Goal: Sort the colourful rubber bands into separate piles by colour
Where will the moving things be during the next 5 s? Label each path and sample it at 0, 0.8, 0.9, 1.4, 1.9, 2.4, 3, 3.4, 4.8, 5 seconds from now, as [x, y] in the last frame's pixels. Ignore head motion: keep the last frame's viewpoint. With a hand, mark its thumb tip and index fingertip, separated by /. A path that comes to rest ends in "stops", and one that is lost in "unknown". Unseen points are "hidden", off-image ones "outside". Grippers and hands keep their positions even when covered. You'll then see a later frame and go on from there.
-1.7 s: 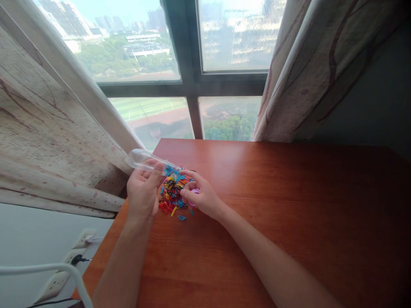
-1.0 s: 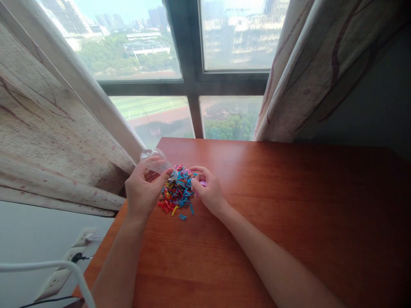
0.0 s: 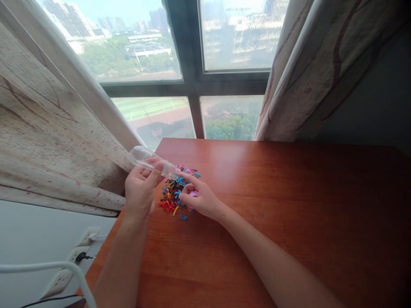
clear plastic bottle: [154, 163] [151, 169] [163, 172] [160, 157] [175, 156] [184, 155] stops
pink bottle cap: [193, 193] [198, 180] [204, 178] [217, 177] [209, 152] [201, 153] stops
left hand: [164, 164]/[158, 161] [160, 168]/[158, 166] [170, 173]/[168, 170] [168, 160]/[149, 146] unknown
right hand: [179, 199]/[174, 176] [198, 174]/[196, 171] [206, 172]/[202, 175] [213, 182]/[214, 173] [207, 157]/[204, 148] [218, 168]/[211, 154] [230, 188]/[224, 176] [236, 206]/[228, 192] [246, 211]/[234, 207] [245, 212]/[233, 208]

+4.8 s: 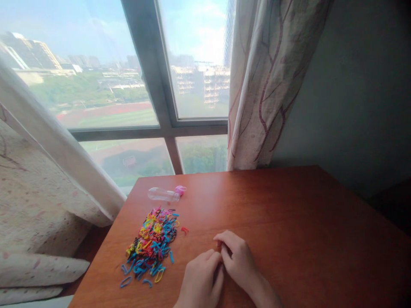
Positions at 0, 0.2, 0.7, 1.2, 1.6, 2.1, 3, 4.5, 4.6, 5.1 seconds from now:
left hand: [218, 269]/[223, 273] [218, 265]/[223, 269] [219, 275]/[227, 263] [221, 272]/[227, 265] stops
right hand: [225, 247]/[214, 246] [225, 248]/[214, 247] [222, 262]/[209, 248] stops

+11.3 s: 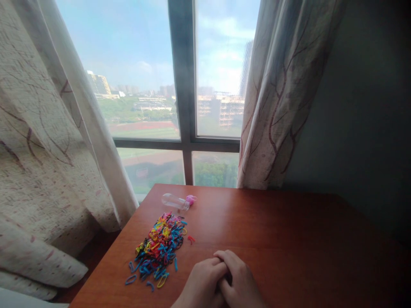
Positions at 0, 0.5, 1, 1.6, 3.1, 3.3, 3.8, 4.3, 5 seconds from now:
pile of colourful rubber bands: [159, 246] [159, 246] [162, 244] [179, 249] [202, 280] [202, 283] [202, 283] [220, 289] [227, 283]
left hand: [223, 291]/[232, 284] [176, 259]/[180, 246] [164, 264]/[170, 251] [202, 297]/[220, 280] [212, 273]/[220, 264] [175, 245]/[178, 234] [196, 251]/[202, 241] [222, 250]/[225, 262] [200, 230]/[202, 225]
right hand: [223, 278]/[212, 259] [222, 270]/[213, 262] [218, 268]/[211, 260] [216, 248]/[211, 244] [216, 233]/[211, 232] [220, 232]/[211, 230] [195, 227]/[190, 226] [220, 239]/[212, 245] [238, 232]/[231, 233]

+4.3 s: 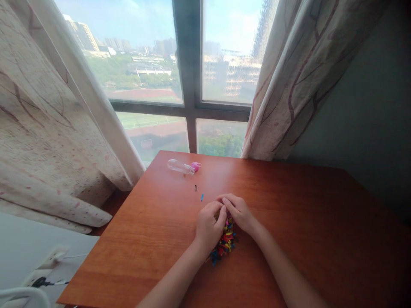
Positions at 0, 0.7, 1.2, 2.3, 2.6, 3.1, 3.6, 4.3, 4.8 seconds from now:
pile of colourful rubber bands: [222, 234] [227, 231] [224, 235] [228, 240] [228, 238] [228, 220] [229, 227] [232, 229] [229, 231]
left hand: [225, 207]/[227, 216] [204, 191]/[206, 187] [221, 217]/[226, 208] [229, 269]/[223, 218] [226, 254]/[225, 218] [222, 227]/[231, 205] [229, 242]/[234, 219] [225, 224]/[226, 207] [217, 236]/[218, 213]
right hand: [223, 199]/[215, 203] [240, 194]/[233, 195] [228, 207]/[221, 206] [241, 260]/[236, 221] [241, 255]/[235, 217] [237, 229]/[228, 203] [233, 232]/[231, 209] [245, 213]/[238, 204] [249, 210]/[240, 202]

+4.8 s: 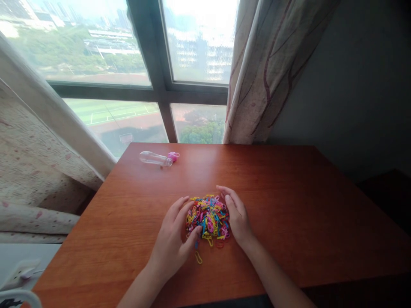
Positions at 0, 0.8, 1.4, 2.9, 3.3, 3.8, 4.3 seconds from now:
clear plastic bottle: [155, 159] [155, 159] [155, 159] [164, 165] [200, 178] [206, 180] [206, 186]
pink bottle cap: [173, 157] [173, 157] [173, 157] [177, 160] [211, 169] [215, 171] [215, 171]
left hand: [195, 226]/[195, 204] [205, 239]/[198, 205] [202, 208]/[202, 195] [161, 171]/[161, 158] [193, 185]/[196, 170] [187, 186]/[188, 167] [189, 194]/[194, 175]
right hand: [227, 196]/[218, 189] [234, 195]/[225, 190] [211, 204]/[203, 193] [183, 166]/[172, 161] [217, 175]/[206, 169] [234, 178]/[231, 168] [232, 186]/[228, 183]

